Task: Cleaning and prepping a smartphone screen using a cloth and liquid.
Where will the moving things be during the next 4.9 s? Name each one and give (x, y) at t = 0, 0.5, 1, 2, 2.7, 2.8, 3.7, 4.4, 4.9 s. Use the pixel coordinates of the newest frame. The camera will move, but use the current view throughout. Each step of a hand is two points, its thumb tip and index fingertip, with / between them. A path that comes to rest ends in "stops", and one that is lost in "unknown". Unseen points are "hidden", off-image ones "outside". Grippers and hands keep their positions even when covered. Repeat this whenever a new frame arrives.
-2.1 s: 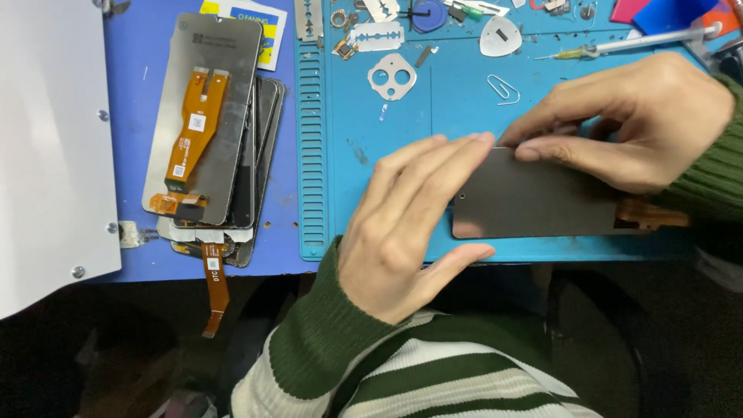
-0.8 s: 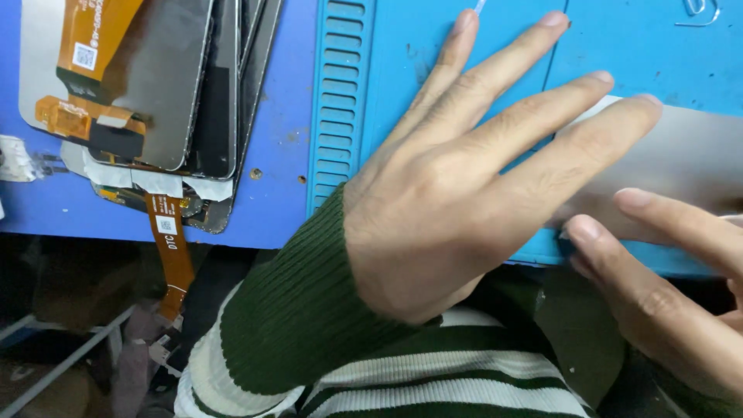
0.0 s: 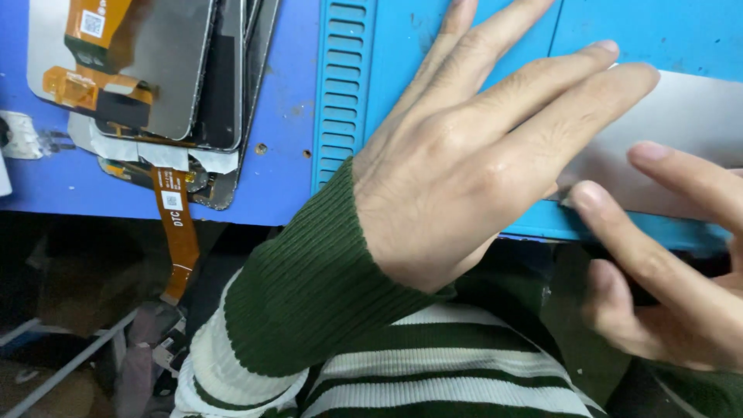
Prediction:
smartphone screen with orange flex cable: (685, 145) (691, 145) (684, 146) (669, 147) (733, 165) (733, 165) (733, 165) (709, 65) (675, 96)
left hand: (548, 139)/(632, 77) (530, 136)/(643, 78) (504, 130)/(636, 85) (541, 154)/(622, 85) (701, 187)/outside (722, 171)/outside unknown
right hand: (625, 264)/(595, 196) (628, 265)/(602, 194) (626, 270)/(593, 198) (592, 261)/(580, 195) (719, 306)/outside outside (737, 294)/(719, 298) outside unknown

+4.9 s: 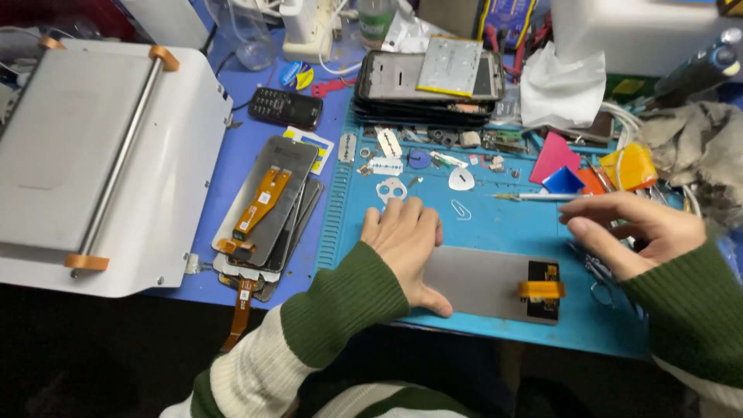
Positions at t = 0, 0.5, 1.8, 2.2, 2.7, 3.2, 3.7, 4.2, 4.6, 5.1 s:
smartphone screen with orange flex cable: (488, 286) (487, 291) (535, 216) (566, 218) (495, 227) (449, 256) (452, 276) (457, 273) (475, 273) (489, 262)
left hand: (450, 316)/(428, 244) (437, 268)/(441, 266) (411, 186)/(390, 168) (481, 283)/(473, 217) (441, 278)/(440, 231) (438, 288)/(438, 264) (412, 267)/(426, 232) (407, 243)/(412, 223) (435, 284)/(415, 218) (488, 309)/(474, 228)
right hand: (573, 217)/(562, 210) (525, 277)/(511, 265) (531, 279)/(492, 183) (554, 273)/(533, 180) (499, 309)/(490, 210) (474, 311)/(472, 228) (479, 320)/(468, 247) (487, 318)/(481, 249) (500, 318)/(497, 251) (605, 178)/(624, 139)

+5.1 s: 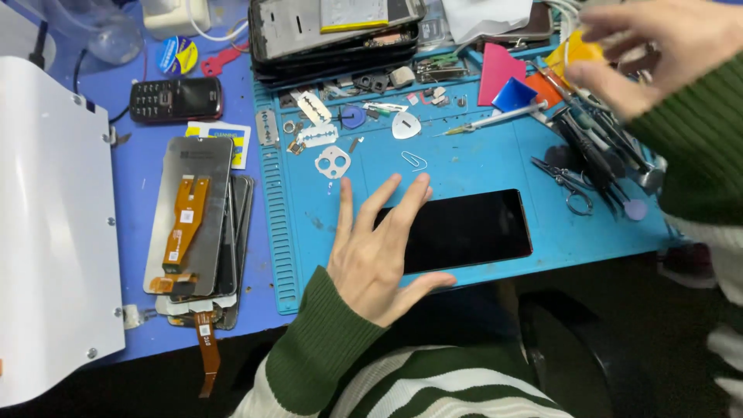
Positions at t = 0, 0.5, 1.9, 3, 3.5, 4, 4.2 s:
white cleaning cloth: (485, 16) outside (231, 271) (164, 330) (163, 285) (110, 317) (139, 313)
clear plastic spray bottle: (104, 29) (104, 29) (104, 29) outside (336, 326) (296, 358) (214, 242)
left hand: (457, 271)/(421, 187) (433, 234)/(414, 179) (222, 300)/(188, 294) (93, 348)/(131, 287) (86, 316)/(113, 254) (13, 364)/(58, 295) (49, 348)/(85, 287)
right hand: (556, 87)/(570, 32) outside (342, 244)/(291, 225) outside (251, 338)/(276, 312) (205, 362)/(240, 332) (42, 216)/(160, 168)

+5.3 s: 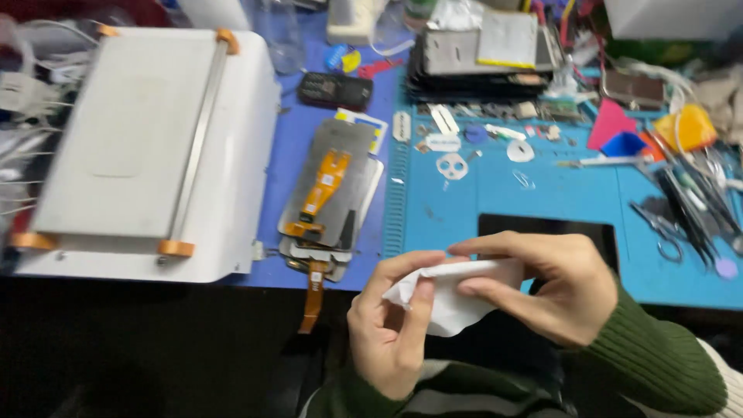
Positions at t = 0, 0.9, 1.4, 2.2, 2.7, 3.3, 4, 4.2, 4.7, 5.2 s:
smartphone screen with orange flex cable: (548, 236) (563, 241) (548, 249) (552, 257) (553, 259) (549, 256) (554, 257) stops
white cleaning cloth: (450, 293) (621, 279) (576, 244) (511, 248) (520, 233) (518, 241) (519, 262) (544, 272) (578, 258) (612, 267)
left hand: (421, 283)/(435, 261) (547, 288)/(514, 203) (527, 296)/(500, 208) (507, 317)/(478, 204) (508, 316)/(476, 204) (529, 351)/(487, 208) (527, 344)/(487, 208) (530, 338)/(489, 209) (531, 335)/(488, 208) (528, 329)/(489, 217)
right hand: (466, 290)/(455, 255) (647, 340)/(629, 291) (587, 281)/(555, 259) (510, 276)/(495, 253) (516, 265)/(493, 247) (531, 279)/(500, 255) (540, 287)/(518, 264) (558, 294)/(544, 270) (579, 294)/(557, 267) (576, 296)/(565, 274)

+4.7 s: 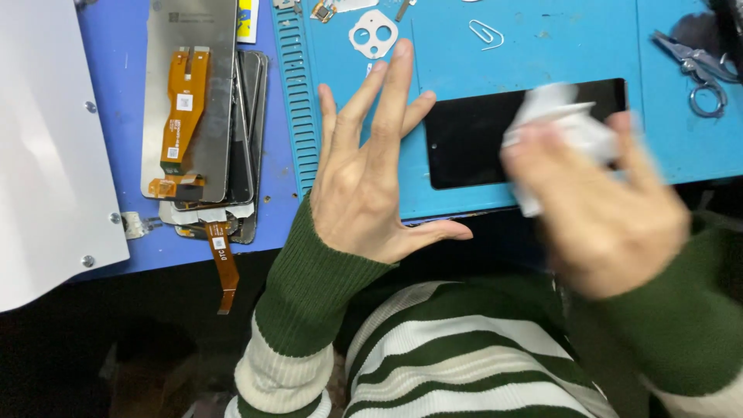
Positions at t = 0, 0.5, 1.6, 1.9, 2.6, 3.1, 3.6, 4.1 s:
smartphone screen with orange flex cable: (526, 134) (525, 137) (541, 133) (545, 131) (533, 136) (525, 140) (525, 141) (519, 139)
white cleaning cloth: (560, 130) (613, 133) (532, 153) (551, 154) (579, 91) (578, 91) (494, 104) (473, 110)
left hand: (491, 246)/(408, 77) (485, 243)/(418, 89) (487, 237)/(406, 73) (484, 236)/(414, 79) (481, 242)/(400, 77) (486, 249)/(392, 77) (478, 250)/(390, 77) (486, 251)/(382, 73)
right hand: (557, 186)/(528, 148) (556, 183)/(540, 155) (526, 196)/(514, 159) (543, 197)/(520, 163) (545, 149)/(513, 113) (561, 137)/(527, 103) (467, 156)/(449, 122) (455, 172)/(429, 133)

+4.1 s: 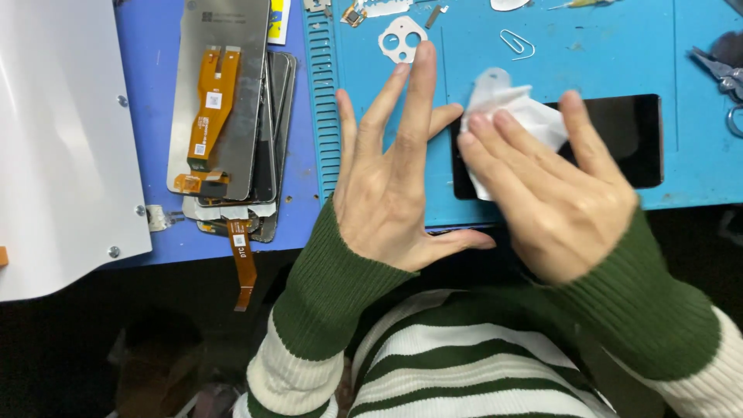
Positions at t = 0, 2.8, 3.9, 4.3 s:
smartphone screen with orange flex cable: (557, 146) (585, 165) (552, 94) (522, 106)
white cleaning cloth: (511, 116) (723, 271) (701, 253) (619, 309)
left hand: (514, 259)/(422, 76) (559, 217)/(542, 125) (602, 171)/(534, 37) (515, 94)/(528, 11)
right hand: (489, 177)/(462, 137) outside/(734, 229) (703, 191)/(643, 256) (581, 295)/(583, 282)

